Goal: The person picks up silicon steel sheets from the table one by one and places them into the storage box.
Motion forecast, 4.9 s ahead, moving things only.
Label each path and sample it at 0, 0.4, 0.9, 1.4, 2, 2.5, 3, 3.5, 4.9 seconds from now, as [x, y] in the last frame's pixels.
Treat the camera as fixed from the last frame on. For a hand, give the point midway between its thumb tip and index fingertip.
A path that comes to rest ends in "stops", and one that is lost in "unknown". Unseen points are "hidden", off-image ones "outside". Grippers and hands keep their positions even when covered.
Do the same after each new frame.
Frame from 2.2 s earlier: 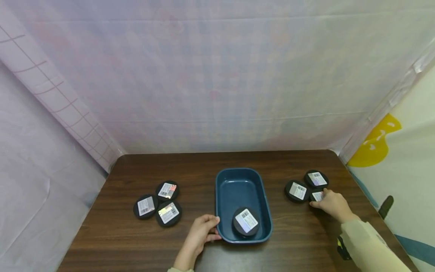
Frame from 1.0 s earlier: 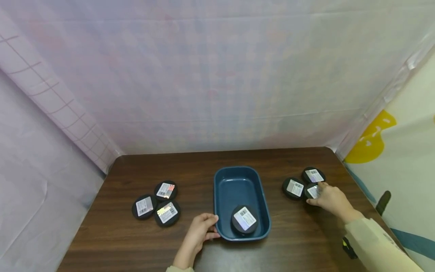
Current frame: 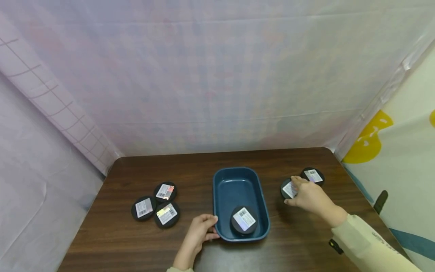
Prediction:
round black disc with white label: [291, 190] [280, 192] [268, 197] [253, 204] [244, 213] [242, 216] stops
right hand: [286, 189] [276, 191] [263, 196] [248, 205] [239, 212] [237, 216] stops

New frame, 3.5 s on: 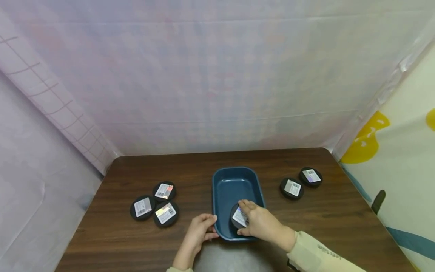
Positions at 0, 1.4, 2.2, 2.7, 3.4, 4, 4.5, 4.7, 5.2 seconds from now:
right hand: [237, 216] [234, 214] [250, 204] [264, 196] [278, 186] [284, 183] unknown

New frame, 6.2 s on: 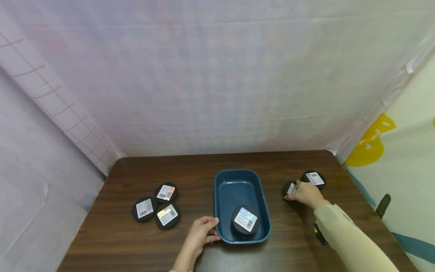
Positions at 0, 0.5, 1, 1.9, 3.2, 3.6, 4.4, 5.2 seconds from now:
round black disc with white label: [292, 190] [291, 190] [290, 190] [273, 193] [244, 215] stops
right hand: [289, 189] [287, 189] [286, 188] [269, 192] [239, 214] stops

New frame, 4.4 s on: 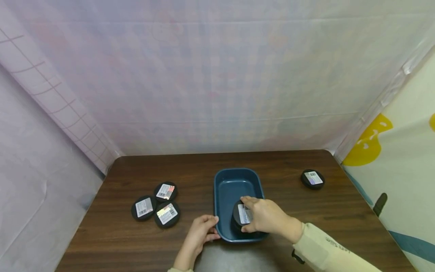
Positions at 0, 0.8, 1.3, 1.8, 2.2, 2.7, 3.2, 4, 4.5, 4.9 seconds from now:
right hand: [240, 213] [239, 213] [240, 214] [240, 213] [240, 213] [248, 203] [260, 197] [278, 194] [288, 188] [299, 182]

